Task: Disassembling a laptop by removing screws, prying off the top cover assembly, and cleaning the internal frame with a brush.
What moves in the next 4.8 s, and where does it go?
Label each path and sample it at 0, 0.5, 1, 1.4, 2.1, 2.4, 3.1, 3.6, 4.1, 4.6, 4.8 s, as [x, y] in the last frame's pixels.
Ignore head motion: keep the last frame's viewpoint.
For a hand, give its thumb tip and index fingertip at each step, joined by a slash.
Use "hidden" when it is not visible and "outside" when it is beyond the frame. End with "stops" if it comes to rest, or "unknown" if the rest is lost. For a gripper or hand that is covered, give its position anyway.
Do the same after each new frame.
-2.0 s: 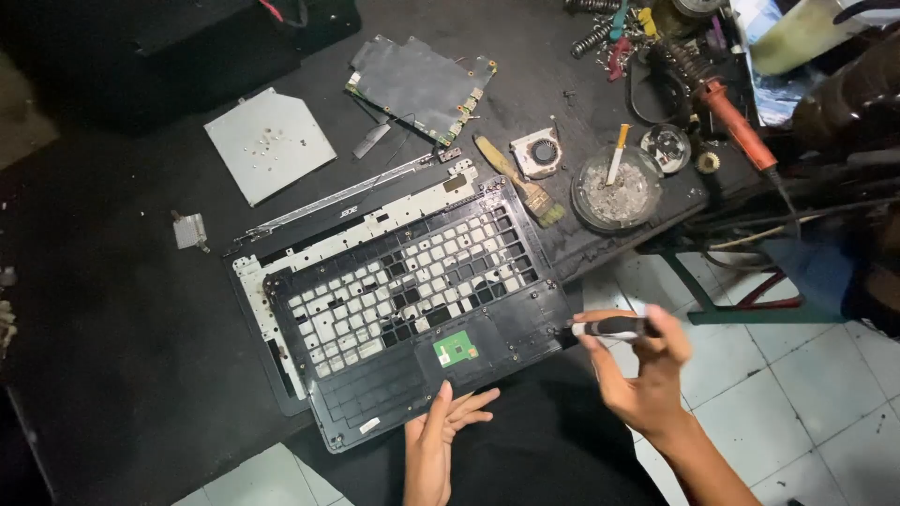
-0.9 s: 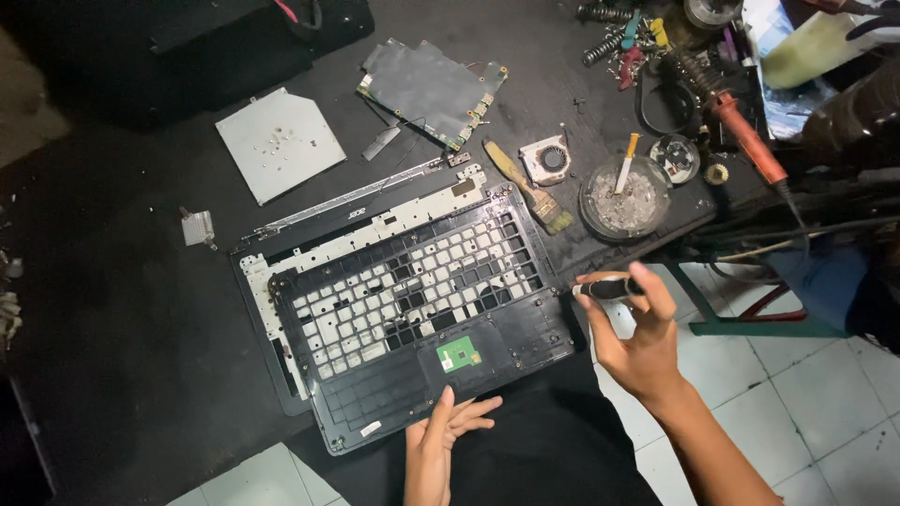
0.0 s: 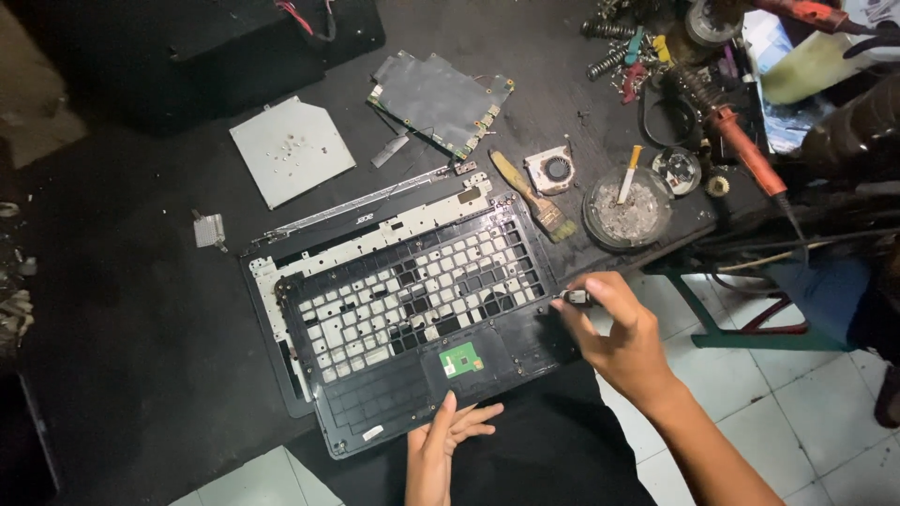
black laptop top cover with keyboard grid: [437, 330] [432, 346] stops
black and silver screwdriver: [577, 297] [554, 199] [548, 205] [548, 207] [538, 207] [535, 205] [535, 206] [547, 218] [550, 223] [535, 225] [536, 224]
left hand: [452, 392]/[494, 412] [449, 411]/[487, 432] stops
right hand: [562, 309]/[590, 280] [535, 215]/[578, 167] [528, 222]/[565, 182] [530, 223]/[571, 174] [522, 234]/[549, 182] [522, 227]/[549, 178] [515, 229]/[551, 177] [526, 237]/[570, 189] [525, 241]/[570, 196] [514, 243]/[552, 200] [513, 243]/[552, 199]

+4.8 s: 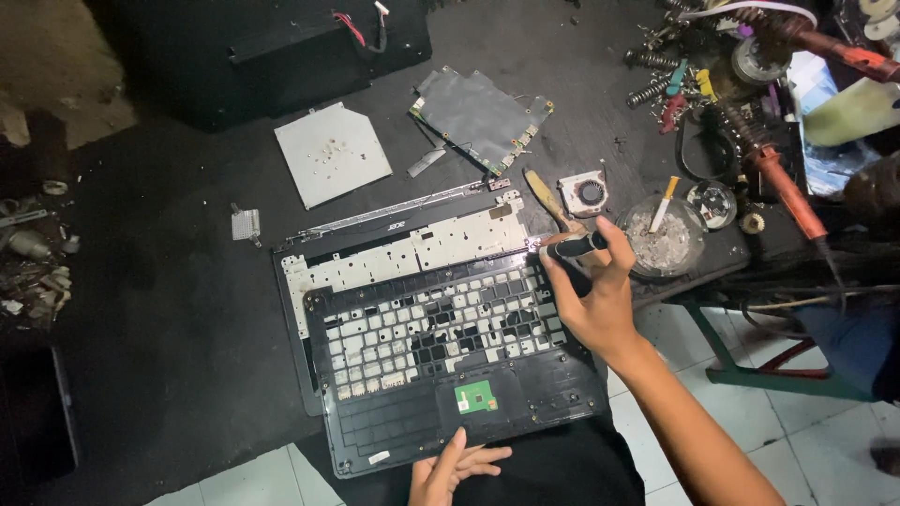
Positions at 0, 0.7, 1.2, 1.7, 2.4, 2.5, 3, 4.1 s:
black laptop top cover with keyboard grid: [453, 360] [364, 328] [260, 292] [448, 334] [421, 281] [417, 281] [417, 282] [437, 286]
black and silver screwdriver: [572, 246] [733, 302] [582, 320] hidden hidden hidden hidden hidden
right hand: [546, 262]/[592, 224] [689, 323]/[677, 297] [570, 334]/[550, 308] [622, 336]/[559, 293] [571, 321]/[559, 291] [568, 332]/[558, 302] [575, 324]/[562, 293] [577, 311]/[559, 282]

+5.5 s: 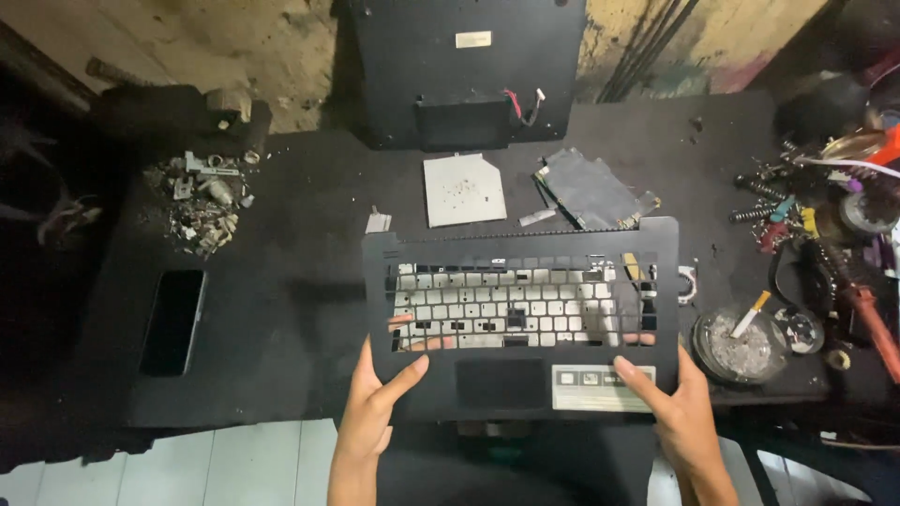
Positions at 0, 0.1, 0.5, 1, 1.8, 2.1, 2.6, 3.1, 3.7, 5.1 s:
black laptop top cover with keyboard grid: [522, 320] [521, 318] [528, 326] [548, 347] [559, 356] [556, 357] [551, 357] [559, 360] stops
left hand: [421, 355]/[381, 315] [418, 354]/[370, 316] [420, 364]/[396, 324] [393, 310]/[386, 262] [410, 303]/[402, 280] [408, 306]/[396, 284] [417, 319]/[421, 283] [411, 314]/[408, 286] [407, 311]/[392, 286] [421, 314]/[418, 285]
right hand: [621, 360]/[627, 340] [622, 354]/[623, 345] [633, 359]/[646, 383] [654, 375]/[653, 376] [659, 399]/[660, 402] [651, 395]/[650, 404] [651, 389]/[652, 389] [655, 394]/[658, 393] [652, 397]/[646, 396] [664, 402]/[658, 400]

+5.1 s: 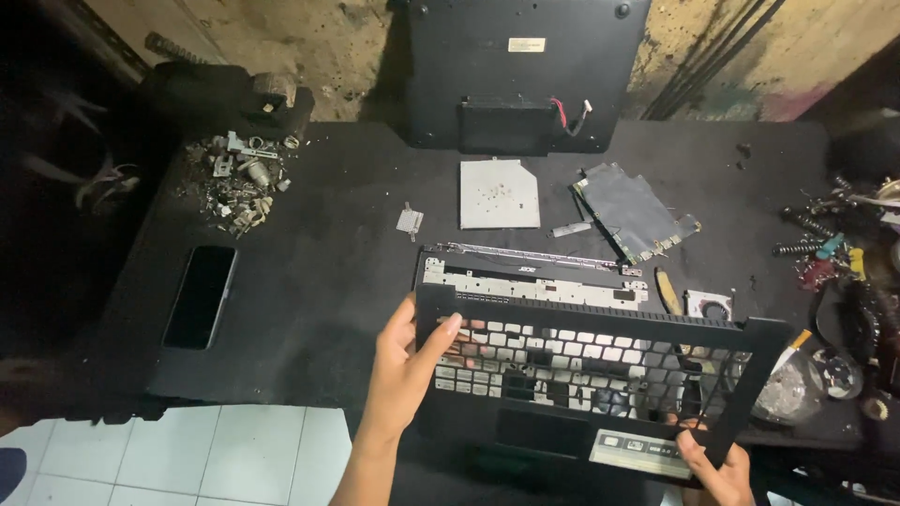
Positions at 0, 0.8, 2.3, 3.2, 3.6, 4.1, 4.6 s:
black laptop top cover with keyboard grid: [588, 384] [584, 388] [584, 390] [385, 260] [507, 284] [566, 325] [557, 316]
wooden-handled brush: [675, 305] [675, 305] [675, 305] [675, 305] [675, 305] [675, 308] [709, 287]
left hand: [456, 319]/[453, 289] [448, 322]/[442, 306] [450, 322]/[448, 304] [303, 353]/[301, 327] [435, 381]/[404, 363] [500, 406]/[502, 375] [489, 397]/[491, 373]
right hand: [683, 436]/[676, 433] [676, 435]/[672, 430] [673, 435]/[667, 430] [679, 374]/[663, 322] [675, 344]/[679, 312] [684, 330]/[709, 333] [704, 321]/[713, 294]

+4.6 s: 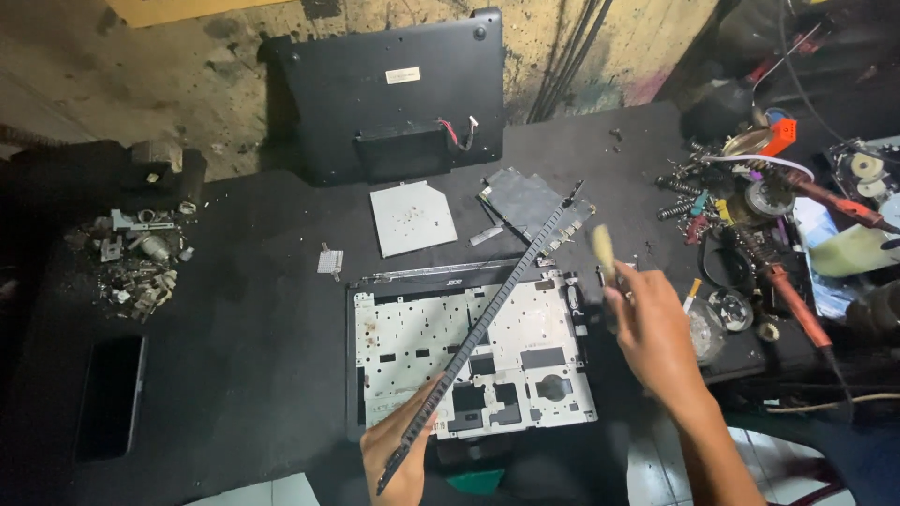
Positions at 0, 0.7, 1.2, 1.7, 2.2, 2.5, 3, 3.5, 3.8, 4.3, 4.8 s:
black laptop top cover with keyboard grid: [485, 323] [487, 324] [507, 313] [508, 308] [503, 308] [494, 314] [483, 316] [481, 317] [480, 321] [516, 324] [514, 335]
wooden-handled brush: [607, 264] [579, 365] [557, 384] [490, 440] [462, 466] [510, 372] [592, 217] [504, 374] [654, 225] [609, 303] [603, 316]
left hand: [438, 419]/[436, 395] [444, 420]/[437, 392] [447, 419]/[444, 390] [448, 420]/[448, 395] [445, 422]/[444, 395] [443, 423]/[438, 393] [438, 418]/[430, 391] [431, 413]/[436, 413] [434, 412]/[429, 399] [438, 431]/[448, 400] [451, 412]/[510, 403]
right hand: [610, 296]/[612, 269] [529, 356]/[537, 349] [514, 385]/[509, 387] [503, 399]/[465, 420] [474, 406]/[430, 441] [512, 342]/[482, 363] [589, 228]/[573, 214] [517, 360]/[474, 376] [625, 225]/[625, 213] [602, 329]/[616, 279] [596, 358]/[558, 293]

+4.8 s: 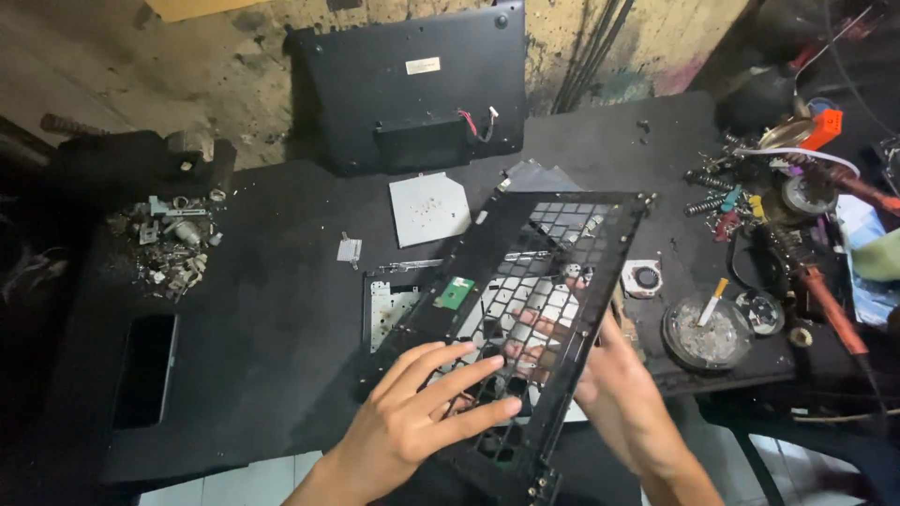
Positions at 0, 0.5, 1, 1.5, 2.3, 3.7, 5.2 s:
black laptop top cover with keyboard grid: [520, 326] [525, 307] [543, 331] [536, 339] [545, 333] [528, 347] [543, 342]
left hand: [456, 400]/[512, 393] [337, 409]/[335, 348] [465, 377]/[445, 345] [456, 371]/[426, 342] [465, 395]/[442, 350] [451, 372]/[428, 338] [460, 384]/[444, 345]
right hand: [601, 353]/[568, 286] [599, 345]/[585, 301] [631, 337]/[604, 308] [631, 355]/[603, 320] [636, 344]/[609, 312] [620, 360]/[594, 328] [630, 353]/[606, 322]

